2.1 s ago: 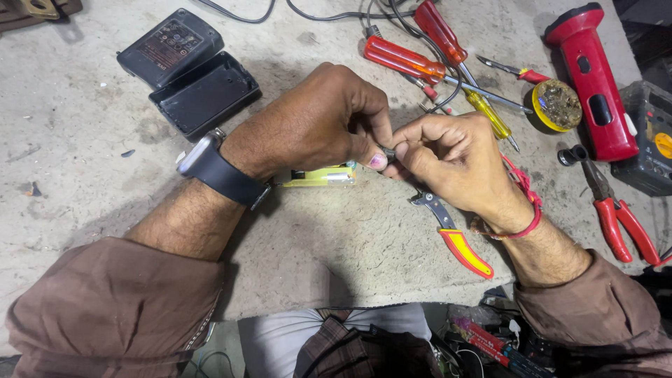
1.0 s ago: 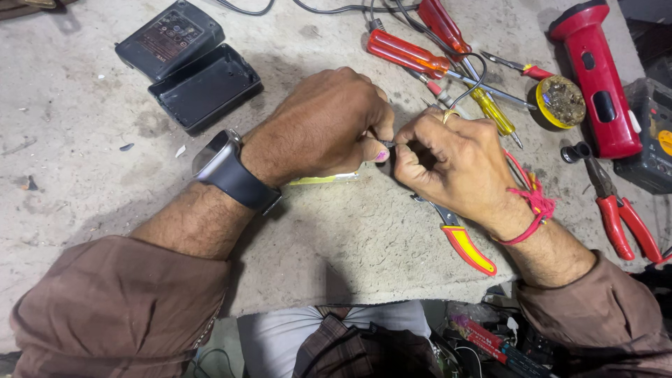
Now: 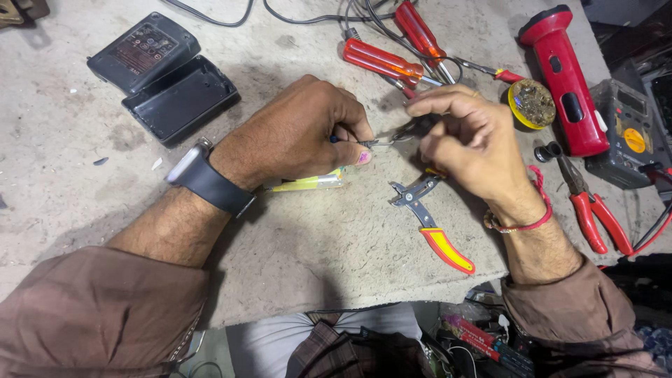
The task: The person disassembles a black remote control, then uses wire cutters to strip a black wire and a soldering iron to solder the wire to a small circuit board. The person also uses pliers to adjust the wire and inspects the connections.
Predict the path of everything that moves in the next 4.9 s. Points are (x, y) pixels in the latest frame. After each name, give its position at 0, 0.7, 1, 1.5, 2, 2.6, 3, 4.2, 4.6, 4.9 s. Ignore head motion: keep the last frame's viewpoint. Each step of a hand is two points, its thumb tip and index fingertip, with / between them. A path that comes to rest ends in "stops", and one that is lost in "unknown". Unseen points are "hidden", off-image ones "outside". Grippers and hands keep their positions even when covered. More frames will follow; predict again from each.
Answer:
red and yellow wire stripper: (422, 210) (422, 210) (422, 210) (422, 213) (430, 217) (532, 210) (545, 249) (482, 196) stops
black wire: (404, 128) (401, 124) (419, 121) stops
left hand: (361, 156)/(362, 141) (362, 157)/(356, 139) (357, 113)/(354, 106) (345, 110)/(340, 111) (343, 125)/(337, 128) (344, 139)/(337, 135) (343, 124)/(338, 128) (330, 108)/(334, 111) (336, 119)/(339, 117) (336, 116)/(338, 116)
right hand: (430, 139)/(412, 114) (422, 110)/(420, 101) (424, 211)/(458, 154) (421, 274)/(454, 165) (420, 270)/(469, 173) (488, 231)/(551, 185) (471, 224)/(557, 203) (440, 227)/(513, 164) (443, 227)/(506, 178) (443, 228)/(505, 178)

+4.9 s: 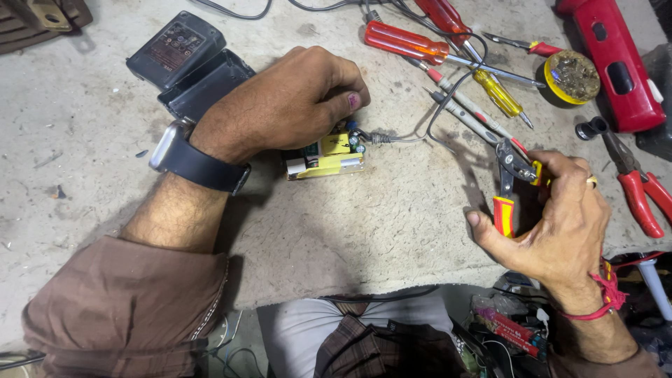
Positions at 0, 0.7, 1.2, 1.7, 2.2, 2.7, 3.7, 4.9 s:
red and yellow wire stripper: (511, 180) (511, 178) (535, 194) (554, 183) (484, 214) (484, 214) (551, 223) (476, 186)
black wire: (445, 100) (445, 100) (455, 97) (461, 93) (443, 99) (467, 95) (476, 88) (472, 101)
left hand: (359, 100)/(361, 100) (360, 94)/(363, 93) (423, 152)/(441, 135) (436, 122)/(433, 109) (426, 116)/(426, 89) (445, 140)/(464, 93) (474, 135)/(478, 121) (472, 150)/(470, 139)
right hand: (473, 212)/(542, 156) (473, 212)/(540, 155) (479, 214)/(561, 147) (498, 215)/(525, 151) (444, 123)/(450, 109) (498, 93)/(492, 93) (535, 251)/(543, 168) (456, 227)/(474, 153)

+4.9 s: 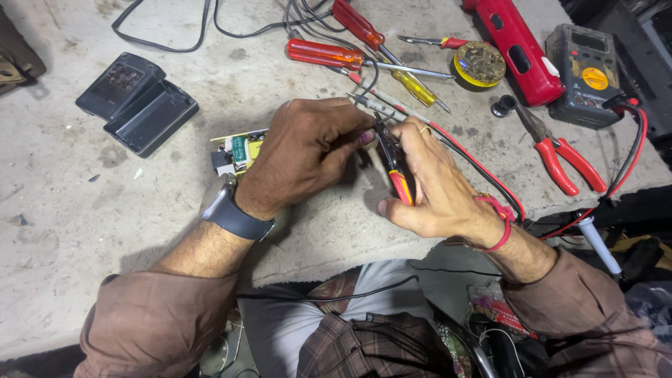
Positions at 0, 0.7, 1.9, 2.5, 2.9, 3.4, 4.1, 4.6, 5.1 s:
red and yellow wire stripper: (395, 168) (409, 169) (399, 171) (398, 169) (394, 171) (414, 160) (398, 172) stops
black wire: (365, 94) (372, 89) (365, 92) (364, 92) (361, 87) (361, 81) (361, 89) (355, 88) (360, 92)
left hand: (369, 135)/(366, 127) (373, 130)/(382, 120) (373, 135)/(375, 127) (373, 133)/(373, 127) (369, 128)/(367, 127) (366, 114)/(366, 104) (372, 133)/(370, 123) (370, 128)/(367, 118) (369, 133)/(372, 124)
right hand: (386, 208)/(389, 140) (396, 202)/(409, 139) (395, 203)/(399, 155) (395, 199)/(400, 156) (387, 209)/(390, 158) (393, 199)/(414, 125) (386, 125)/(394, 123) (413, 104)/(415, 138) (387, 125)/(387, 119)

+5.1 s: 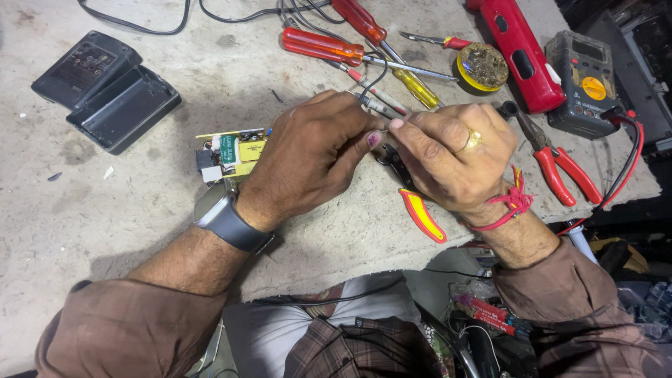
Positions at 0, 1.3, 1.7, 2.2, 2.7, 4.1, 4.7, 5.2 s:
yellow tin of soldering flux: (482, 67) (482, 67) (482, 67) (472, 68) (501, 95) (396, 158) (394, 160) (399, 171)
black wire: (365, 92) (367, 88) (370, 87) (377, 87) (379, 91) (364, 92) (364, 93) (366, 85)
left hand: (374, 137)/(377, 127) (368, 154)/(382, 136) (369, 147)/(379, 130) (366, 139)/(390, 99) (372, 151)/(378, 124) (368, 139)/(355, 137) (370, 139)/(356, 139) (358, 123)/(355, 118)
right hand: (393, 130)/(395, 123) (405, 136)/(395, 153) (445, 107)/(444, 124) (483, 107)/(482, 26) (472, 130)/(515, 54) (368, 191)/(412, 117) (365, 195)/(405, 128) (374, 208)/(429, 123)

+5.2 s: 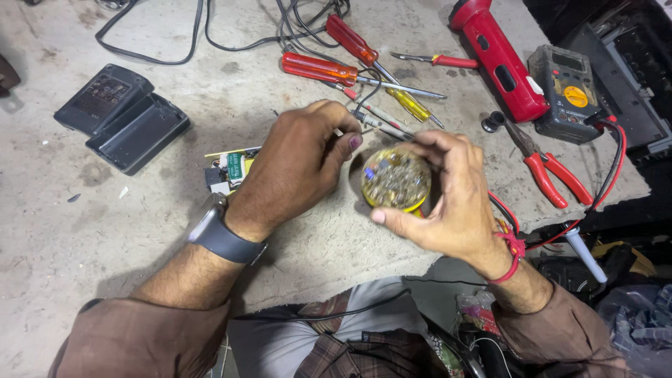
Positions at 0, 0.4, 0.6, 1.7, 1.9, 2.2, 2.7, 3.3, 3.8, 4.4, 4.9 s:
yellow tin of soldering flux: (396, 181) (364, 162) stops
black wire: (361, 103) (344, 100) (352, 92) (363, 121) stops
small black solder spool: (492, 122) (492, 122) (500, 121) hidden hidden hidden hidden (370, 239) (362, 256) (339, 255) (321, 255)
left hand: (355, 137)/(352, 133) (337, 115)/(348, 99) (338, 115)/(352, 103) (326, 104)/(335, 76) (330, 174)/(338, 151) (302, 312)/(282, 318) (381, 303)/(366, 275) (372, 259)/(360, 230) (371, 270)/(370, 237) (366, 247)/(388, 215) (342, 244)/(340, 239)
right hand: (374, 217)/(421, 135) (376, 197)/(402, 124) (479, 128)/(491, 97) (477, 126)/(490, 108) unknown

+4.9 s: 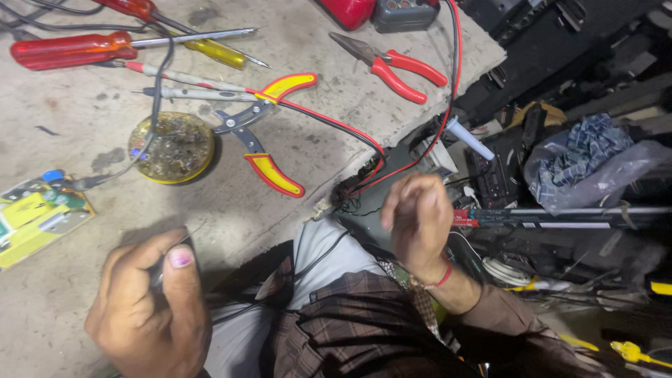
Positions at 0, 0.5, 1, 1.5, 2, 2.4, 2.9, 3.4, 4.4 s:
small black solder spool: (160, 271) (158, 273) (173, 280) (171, 278) (163, 277) hidden hidden hidden hidden
soldering iron with pale blue handle: (467, 138) (511, 135) (476, 35) outside outside (320, 0) (320, 12) (317, 15) (317, 19)
left hand: (177, 250)/(172, 246) (182, 247)/(176, 247) (188, 244)/(174, 246) (184, 246)/(165, 247) (176, 241)/(162, 239) (168, 185)/(154, 190) (184, 178)/(169, 179) (184, 180)/(171, 184) (187, 178)/(173, 184)
right hand: (438, 194)/(407, 192) (526, 134)/(511, 134) (522, 74)/(518, 84) outside outside outside/(336, 6) outside/(342, 13) outside/(333, 15) outside/(330, 15)

